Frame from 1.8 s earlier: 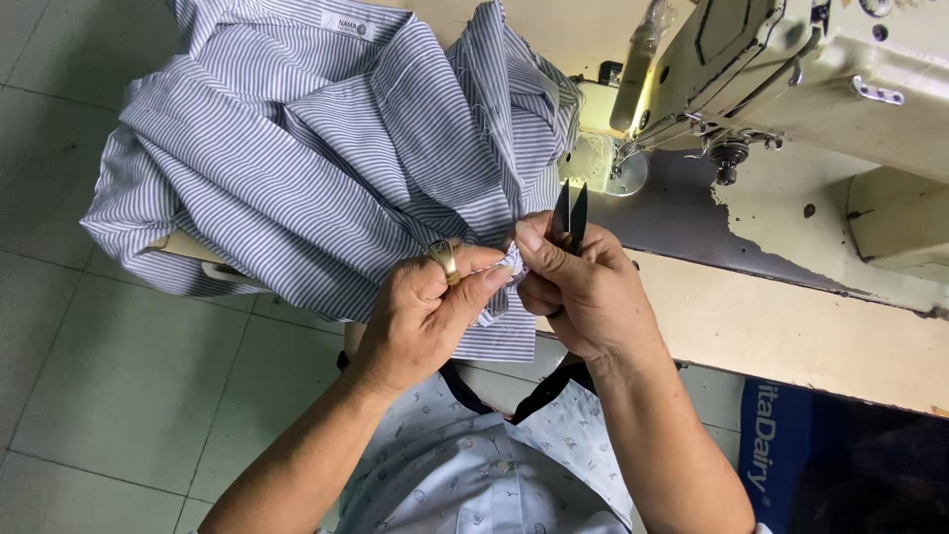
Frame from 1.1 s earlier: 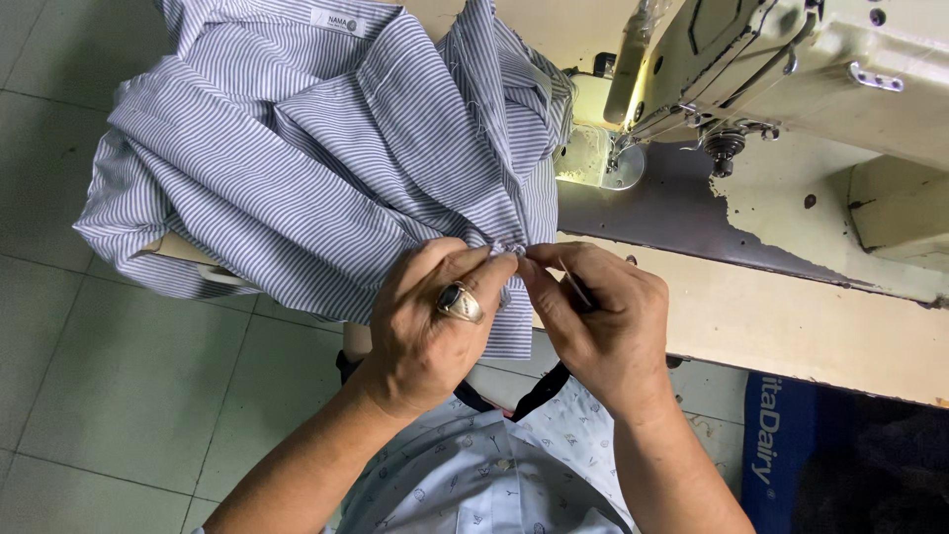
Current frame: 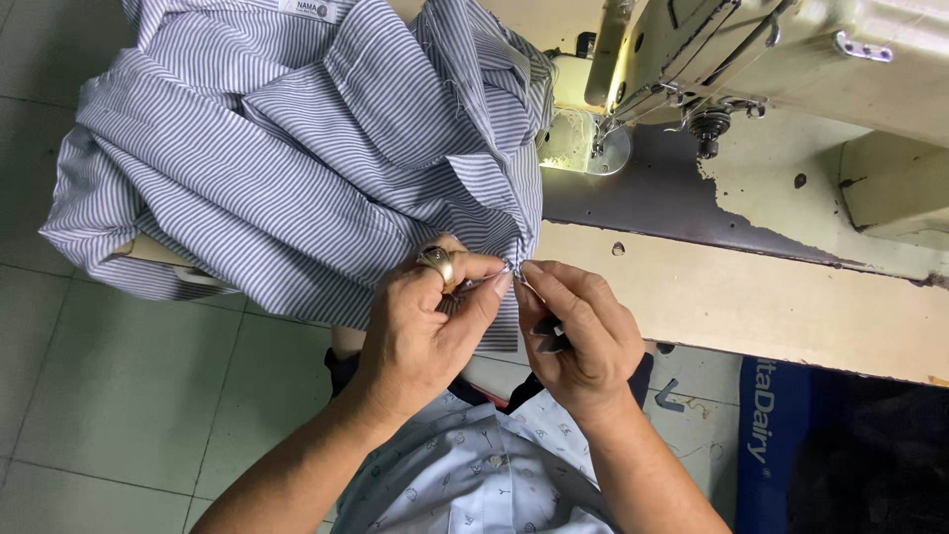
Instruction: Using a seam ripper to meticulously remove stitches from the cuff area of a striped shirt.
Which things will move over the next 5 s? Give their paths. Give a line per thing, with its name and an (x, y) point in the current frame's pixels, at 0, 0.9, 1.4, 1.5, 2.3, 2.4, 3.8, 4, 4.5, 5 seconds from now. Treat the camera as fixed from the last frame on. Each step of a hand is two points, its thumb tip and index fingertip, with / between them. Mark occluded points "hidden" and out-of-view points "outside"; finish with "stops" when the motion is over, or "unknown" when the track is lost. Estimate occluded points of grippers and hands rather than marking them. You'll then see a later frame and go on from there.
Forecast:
blue and white striped shirt: (311, 156) (320, 155) (320, 162) (320, 162) (311, 168) (309, 169) (307, 170) (304, 170) (294, 167) (295, 167)
black thread snips: (550, 329) (573, 359) (560, 344) (561, 344) (547, 303) (553, 307) (563, 321) (598, 257) (572, 239) (564, 289)
left hand: (503, 281)/(500, 276) (509, 279)/(516, 276) (504, 288)/(525, 287) (504, 289)/(526, 287) (501, 262)/(513, 271) (496, 260)/(511, 269) (508, 274)/(519, 283) (491, 264)/(494, 262) (486, 271)/(495, 280) (500, 278)/(492, 263)
right hand: (524, 291)/(524, 277) (570, 325)/(526, 331) (553, 310)/(512, 324) (554, 311)/(514, 325) (547, 271)/(515, 298) (552, 270)/(515, 297) (554, 276)/(526, 304) (571, 268)/(555, 257) (532, 230)/(515, 243) (530, 267)/(518, 269)

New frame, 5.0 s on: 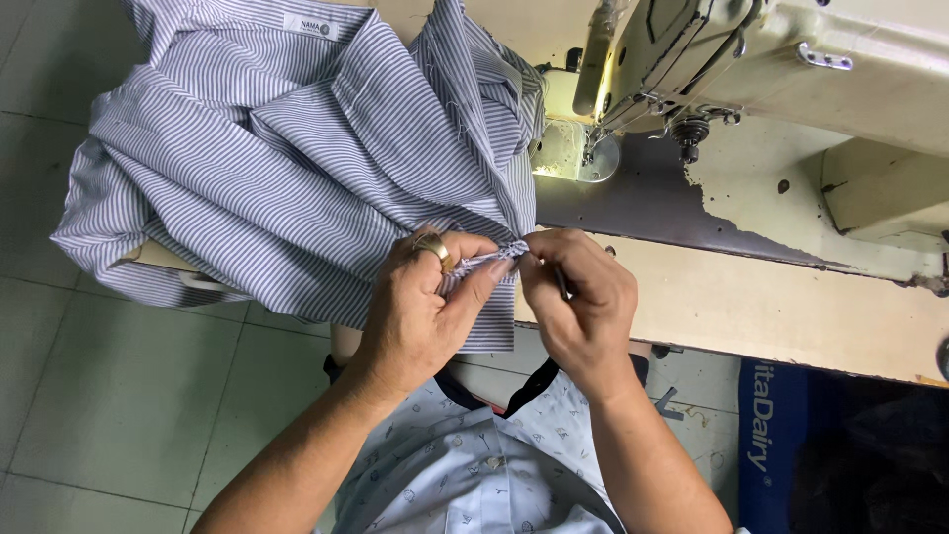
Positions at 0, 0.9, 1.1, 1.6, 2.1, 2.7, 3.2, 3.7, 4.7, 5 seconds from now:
black thread snips: (564, 282) (568, 275) (569, 269) (595, 258) (567, 277) (575, 258) (560, 243) (577, 241) (586, 268) (586, 274)
left hand: (502, 271)/(494, 258) (498, 256)/(509, 247) (493, 255)/(505, 250) (509, 251)/(519, 259) (492, 243)/(491, 262) (511, 279)/(503, 250) (481, 244)/(491, 257) (486, 264)/(490, 266) (488, 267)/(488, 256) (482, 266)/(498, 250)
right hand: (531, 261)/(519, 263) (525, 261)/(525, 267) (528, 258)/(526, 271) (557, 243)/(542, 240) (520, 258)/(525, 260) (538, 249)/(540, 235) (527, 261)/(510, 233) (517, 256)/(523, 234) (532, 274)/(526, 254) (518, 270)/(520, 260)

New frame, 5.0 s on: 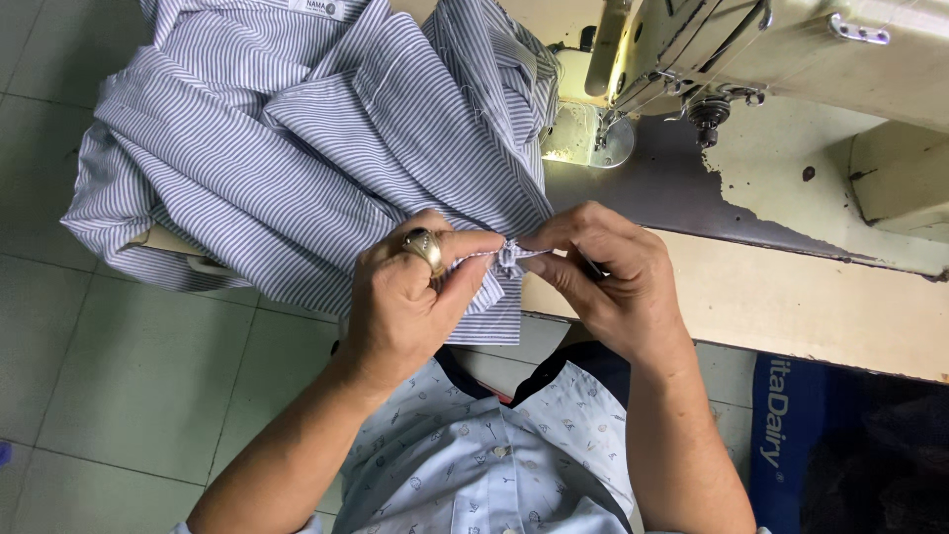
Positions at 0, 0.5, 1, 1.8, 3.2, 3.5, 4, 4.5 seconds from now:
black thread snips: (590, 267) (600, 276) (604, 313) (605, 274) (597, 275) (587, 285) (590, 300) (583, 288)
left hand: (484, 257)/(500, 241) (510, 286)/(518, 269) (518, 263)/(520, 256) (523, 260)/(526, 263) (503, 275)/(508, 267) stops
right hand: (520, 262)/(521, 251) (554, 239)/(560, 266) (533, 283)/(547, 290) (549, 274)/(545, 281) (545, 280)/(539, 286) (537, 281)/(530, 266) (536, 270)/(529, 240) (543, 270)/(541, 231)

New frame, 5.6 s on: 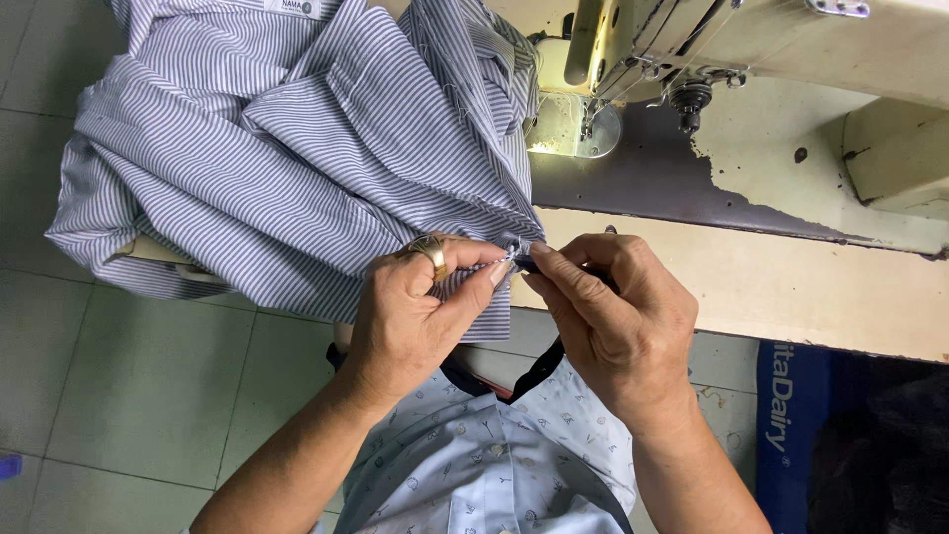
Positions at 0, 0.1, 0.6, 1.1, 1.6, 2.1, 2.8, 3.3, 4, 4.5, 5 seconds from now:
blue and white striped shirt: (301, 156) (300, 155) (298, 156) (300, 153) (301, 154) (300, 155) (286, 156) (269, 169) (286, 132) (349, 131) (361, 188)
black thread snips: (571, 271) (570, 271) (570, 275) (554, 271) (553, 272) (547, 269) (553, 191) (404, 108) (637, 205) (785, 251) (785, 251)
left hand: (498, 275)/(497, 261) (497, 274)/(497, 263) (499, 274)/(504, 264) (502, 260)/(513, 254) (494, 265)/(508, 258) (500, 263)/(513, 256) (486, 243)/(494, 245) (418, 184)/(429, 209) (441, 398)/(453, 358) (457, 200)/(446, 200) (401, 48)/(418, 59)
right hand: (540, 271)/(540, 251) (539, 273)/(541, 250) (534, 268)/(534, 254) (529, 262)/(527, 257) (525, 269)/(529, 259) (518, 268)/(522, 258) (517, 156)/(541, 226) (415, 105)/(436, 132) (620, 199)/(605, 222) (674, 256)/(675, 249) (618, 253)/(621, 253)

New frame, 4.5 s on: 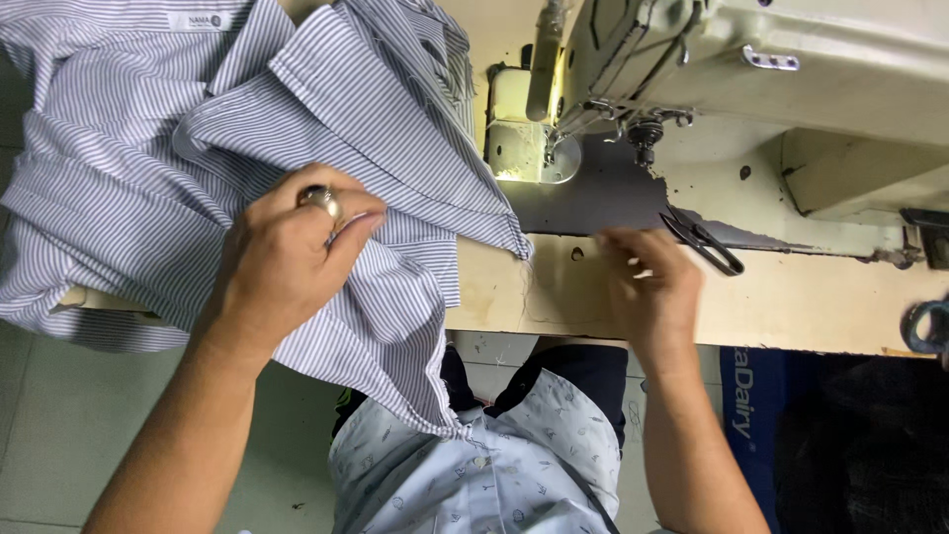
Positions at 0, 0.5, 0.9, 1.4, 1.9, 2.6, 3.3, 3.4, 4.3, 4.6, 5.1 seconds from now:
blue and white striped shirt: (267, 166) (288, 220) (256, 203) (239, 225) (241, 226) (260, 219) (258, 204) (263, 204) (273, 208) (272, 206) (264, 210)
black thread snips: (703, 242) (703, 242) (703, 242) (703, 242) (703, 242) (703, 242) (703, 242) (676, 235) (581, 275) (611, 265) (628, 283)
left hand: (384, 222)/(373, 222) (312, 83)/(331, 92) (325, 342)/(311, 352) (438, 359)/(432, 342) (412, 316)/(405, 320) (456, 286)/(466, 265) (496, 271)/(489, 287) (479, 265)/(480, 266) (513, 294)/(513, 294) (477, 312)/(477, 303) (480, 288)/(480, 292)
right hand: (600, 251)/(599, 245) (551, 254)/(555, 253) (722, 221)/(694, 241) (518, 276)/(508, 238) (546, 220)/(537, 261) (605, 221)/(589, 242) (630, 243)/(667, 201) (641, 263)/(684, 207) (535, 254)/(540, 250) (561, 250)/(568, 217) (578, 283)/(582, 281)

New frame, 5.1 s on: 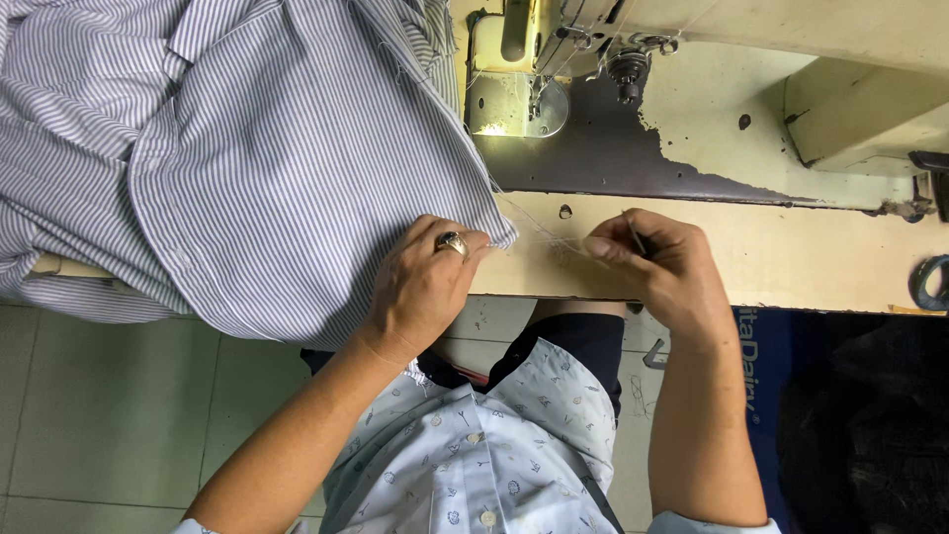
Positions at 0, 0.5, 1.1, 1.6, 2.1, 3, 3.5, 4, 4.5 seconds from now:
blue and white striped shirt: (255, 160) (253, 161) (230, 156) (224, 160) (228, 163) stops
black thread snips: (639, 242) (654, 229) (515, 226) (508, 234) (518, 237) (502, 301) (499, 297) (511, 272) (495, 232)
left hand: (482, 254)/(481, 258) (467, 234)/(473, 223) (478, 246)/(474, 232) (453, 233)/(459, 249) (467, 253)/(470, 252) (457, 255)/(467, 257) (459, 255)/(465, 261) (442, 253)/(449, 258) (436, 246)/(439, 248)
right hand: (586, 251)/(590, 250) (613, 216)/(609, 215) (483, 233)/(480, 237) (486, 233)/(491, 246) (489, 236)/(488, 238) (513, 263)/(481, 298) (497, 255)/(481, 290) (539, 246)/(498, 247) (474, 235)/(475, 243)

